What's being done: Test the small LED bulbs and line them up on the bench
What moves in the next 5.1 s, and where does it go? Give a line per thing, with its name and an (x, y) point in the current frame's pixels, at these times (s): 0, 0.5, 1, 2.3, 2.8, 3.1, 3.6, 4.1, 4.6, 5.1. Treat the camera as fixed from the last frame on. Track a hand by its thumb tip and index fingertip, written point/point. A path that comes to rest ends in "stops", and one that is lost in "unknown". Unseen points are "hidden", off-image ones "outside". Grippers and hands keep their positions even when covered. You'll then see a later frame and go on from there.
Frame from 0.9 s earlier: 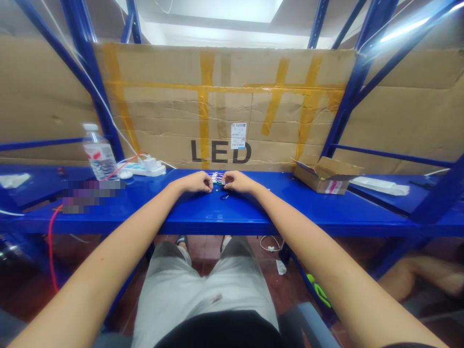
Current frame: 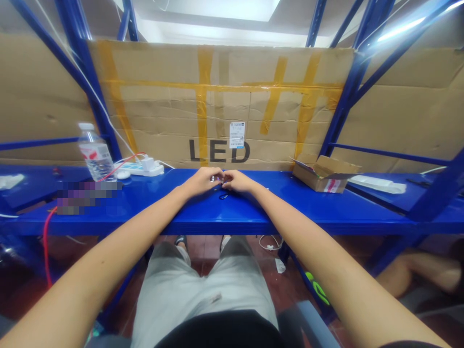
left hand: (221, 182)/(224, 180) (220, 183)/(224, 184) (219, 183)/(219, 183) (212, 187)/(213, 189) (220, 179)/(221, 178) (221, 181)/(220, 180) (223, 185)/(223, 178) (218, 178)/(215, 175) (223, 177)/(223, 173) (223, 178)/(225, 177)
right hand: (224, 187)/(222, 183) (224, 187)/(222, 182) (223, 187)/(223, 181) (222, 187)/(221, 182) (221, 186)/(221, 182) (222, 187)/(220, 182) (222, 185)/(224, 178) (236, 176)/(233, 173) (229, 170)/(231, 171) (230, 173)/(227, 174)

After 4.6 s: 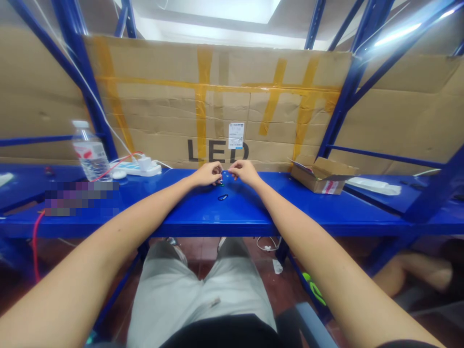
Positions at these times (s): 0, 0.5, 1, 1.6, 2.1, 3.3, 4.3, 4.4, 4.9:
right hand: (228, 170)/(230, 171) (229, 173)/(226, 174) (227, 174)/(226, 175) (227, 177)/(228, 182) (226, 178)/(231, 181) (229, 178)/(231, 179) stops

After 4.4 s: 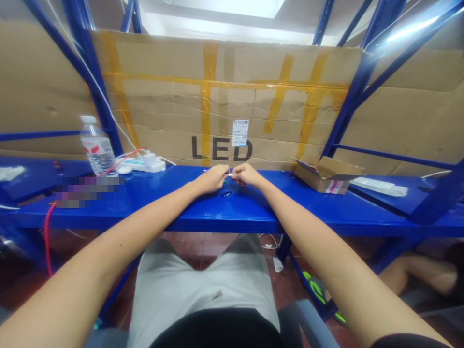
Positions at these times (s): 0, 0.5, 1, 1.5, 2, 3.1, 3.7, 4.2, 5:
left hand: (228, 174)/(228, 178) (227, 175)/(228, 178) (229, 173)/(228, 173) (227, 177)/(225, 178) (225, 174)/(229, 179) (230, 170)/(230, 173) (229, 175)/(230, 178) (209, 166)/(212, 166) (216, 174)/(218, 174)
right hand: (234, 178)/(235, 180) (234, 177)/(235, 178) (231, 174)/(235, 178) (234, 175)/(232, 181) (233, 178)/(235, 177) (233, 172)/(237, 172) (233, 174)/(235, 175) (231, 200)/(223, 194) (226, 181)/(224, 181)

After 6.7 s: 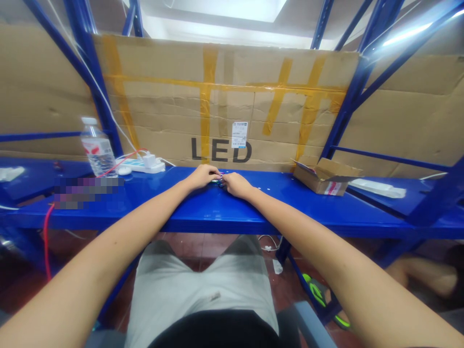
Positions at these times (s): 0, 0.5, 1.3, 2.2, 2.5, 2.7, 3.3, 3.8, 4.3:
left hand: (220, 177)/(221, 178) (218, 182)/(218, 182) (225, 171)/(217, 171) (207, 152)/(219, 160) stops
right hand: (226, 183)/(222, 184) (226, 184)/(223, 186) (224, 176)/(220, 174) (221, 176)/(215, 173) (221, 176)/(216, 174) (221, 175)/(217, 174) (221, 176)/(217, 174) (221, 176)/(215, 173) (222, 176)/(211, 170)

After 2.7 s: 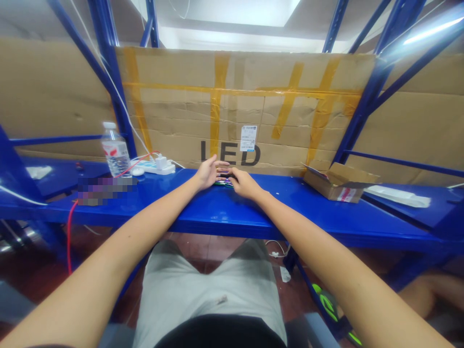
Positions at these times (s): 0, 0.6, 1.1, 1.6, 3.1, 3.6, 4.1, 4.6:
left hand: (216, 154)/(229, 164) (215, 153)/(229, 163) (215, 153)/(229, 163) (214, 153)/(229, 163) (227, 182)/(225, 180) (215, 184)/(212, 181) (197, 179)/(194, 181) (198, 180)/(194, 182)
right hand: (230, 178)/(226, 177) (229, 179)/(225, 176) (230, 179)/(223, 175) (230, 178)/(220, 173) (229, 183)/(230, 177) (237, 182)/(234, 183) (255, 185)/(253, 185) (255, 185)/(252, 184)

